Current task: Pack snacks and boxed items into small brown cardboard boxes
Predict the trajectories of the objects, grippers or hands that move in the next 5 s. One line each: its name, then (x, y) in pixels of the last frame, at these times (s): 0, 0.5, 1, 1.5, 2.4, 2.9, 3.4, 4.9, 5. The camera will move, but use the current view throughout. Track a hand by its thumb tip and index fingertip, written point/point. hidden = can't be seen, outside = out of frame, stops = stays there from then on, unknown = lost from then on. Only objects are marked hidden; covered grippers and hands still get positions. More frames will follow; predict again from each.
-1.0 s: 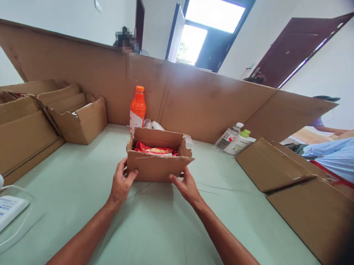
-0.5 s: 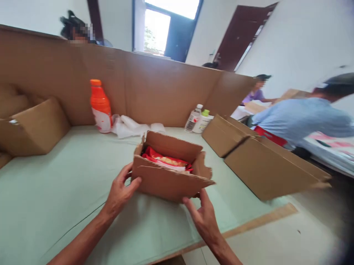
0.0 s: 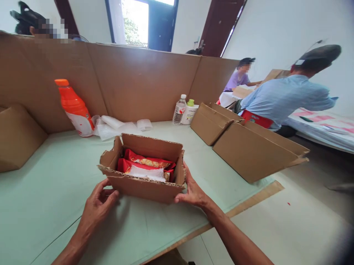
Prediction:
small cardboard box with red snack packs and padding: (145, 171) (170, 151) (202, 129) (202, 128) stops
small cardboard box with white boxed item: (18, 138) (18, 138) (18, 138) (18, 138) (18, 138) (18, 138) (18, 138) (89, 167) (88, 168)
left hand: (120, 189)/(115, 180) (150, 170)/(138, 158) (162, 171)/(161, 166) (195, 154)/(193, 139) (195, 181)/(194, 168) (188, 235)/(193, 225) (144, 212)/(151, 199) outside outside
right hand: (178, 201)/(183, 157) (187, 177)/(203, 149) (205, 145)/(217, 137) (206, 151)/(207, 149) (203, 154)/(201, 155) (190, 158)/(190, 153) (125, 194)/(118, 182) (114, 175)/(112, 164) (114, 175)/(112, 164)

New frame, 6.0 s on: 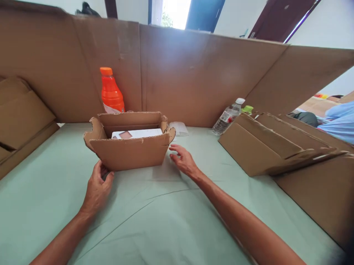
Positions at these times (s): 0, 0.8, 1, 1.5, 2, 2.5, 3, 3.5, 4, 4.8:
bubble wrap sheet: (180, 129) (202, 158) (199, 193) (152, 234) (155, 242) outside (157, 237) (155, 228) (151, 236) (152, 245)
left hand: (114, 170)/(108, 159) (110, 173)/(97, 156) (118, 200)/(106, 173) outside/(129, 231) outside outside outside/(146, 233) outside (137, 262)/(140, 236) (131, 258)/(135, 237)
right hand: (171, 154)/(166, 148) (220, 156)/(215, 154) (218, 193)/(207, 185) (179, 220)/(164, 217) (169, 246)/(159, 240) (168, 239)/(151, 225) outside/(178, 259) outside outside (159, 250)/(157, 227)

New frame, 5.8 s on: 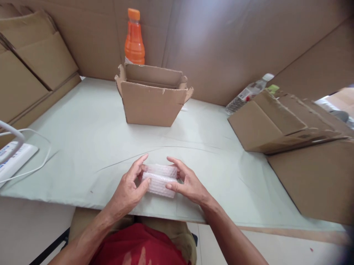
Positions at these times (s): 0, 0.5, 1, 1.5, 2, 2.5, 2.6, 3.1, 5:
small cardboard box with white boxed item: (153, 96) (153, 96) (153, 96) (152, 91) (149, 93) (151, 94) (152, 94) (154, 96) (257, 179)
bubble wrap sheet: (160, 180) (162, 175) (168, 164) (185, 83) (134, 89) hidden hidden hidden hidden
left hand: (148, 178)/(146, 155) (152, 169)/(153, 170) (135, 110)/(131, 89) (131, 106)/(134, 102) (131, 106)/(130, 92) (131, 108)/(123, 90) (131, 108)/(125, 92) (132, 111)/(127, 98) (180, 181)/(175, 156)
right hand: (165, 182)/(166, 159) (169, 175)/(169, 169) (176, 159)/(170, 158) (195, 76)/(191, 75) (133, 81)/(131, 82) (130, 89)/(130, 93) (129, 89)/(129, 93) (191, 108)/(193, 103) (265, 208)/(276, 196)

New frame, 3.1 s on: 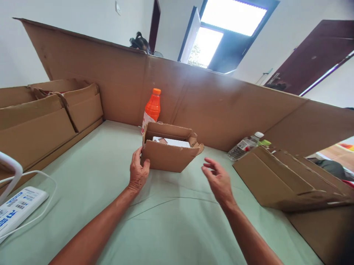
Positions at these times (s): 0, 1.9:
small cardboard box with white boxed item: (169, 149) (288, 262)
left hand: (146, 159)/(143, 147) (201, 257)/(190, 216)
right hand: (202, 164)/(202, 158) outside

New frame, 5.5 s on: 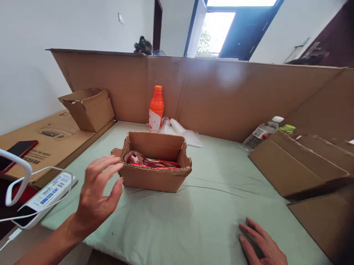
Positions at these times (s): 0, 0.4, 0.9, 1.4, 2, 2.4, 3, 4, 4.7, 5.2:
small cardboard box with red and clear snack bags: (153, 163) (149, 164) (157, 141) (154, 137) stops
folded bubble wrap piece: (192, 139) (192, 139) (192, 139) (191, 138) (197, 194) (194, 196) (194, 204) (194, 204) (194, 204) (195, 208)
long bubble wrap strip: hidden hidden hidden hidden (190, 137) (190, 137) (190, 137) (213, 169) (218, 191) (225, 182)
left hand: (120, 178)/(123, 166) (128, 182)/(122, 169) (146, 156)/(139, 151) (144, 157)/(138, 153) (141, 157)/(134, 146) (140, 169)/(132, 156) (166, 185)/(173, 181) (164, 184)/(170, 181) (194, 194)/(197, 189) (192, 176)/(191, 176)

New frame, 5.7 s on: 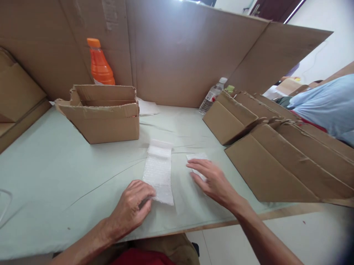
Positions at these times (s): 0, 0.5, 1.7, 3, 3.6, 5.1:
folded bubble wrap piece: (198, 160) (204, 173) stops
long bubble wrap strip: (159, 172) (156, 173) (155, 156) (154, 173) (150, 175) (110, 109)
left hand: (147, 198)/(155, 199) (150, 213)/(157, 215) (149, 175)/(152, 163) (146, 190)/(150, 179) (139, 182)/(138, 169) (94, 133)/(101, 132)
right hand: (193, 172)/(185, 166) (166, 132)/(163, 135) (161, 182)/(155, 179) (163, 193)/(158, 187) (163, 186)/(156, 180) (153, 121)/(153, 120)

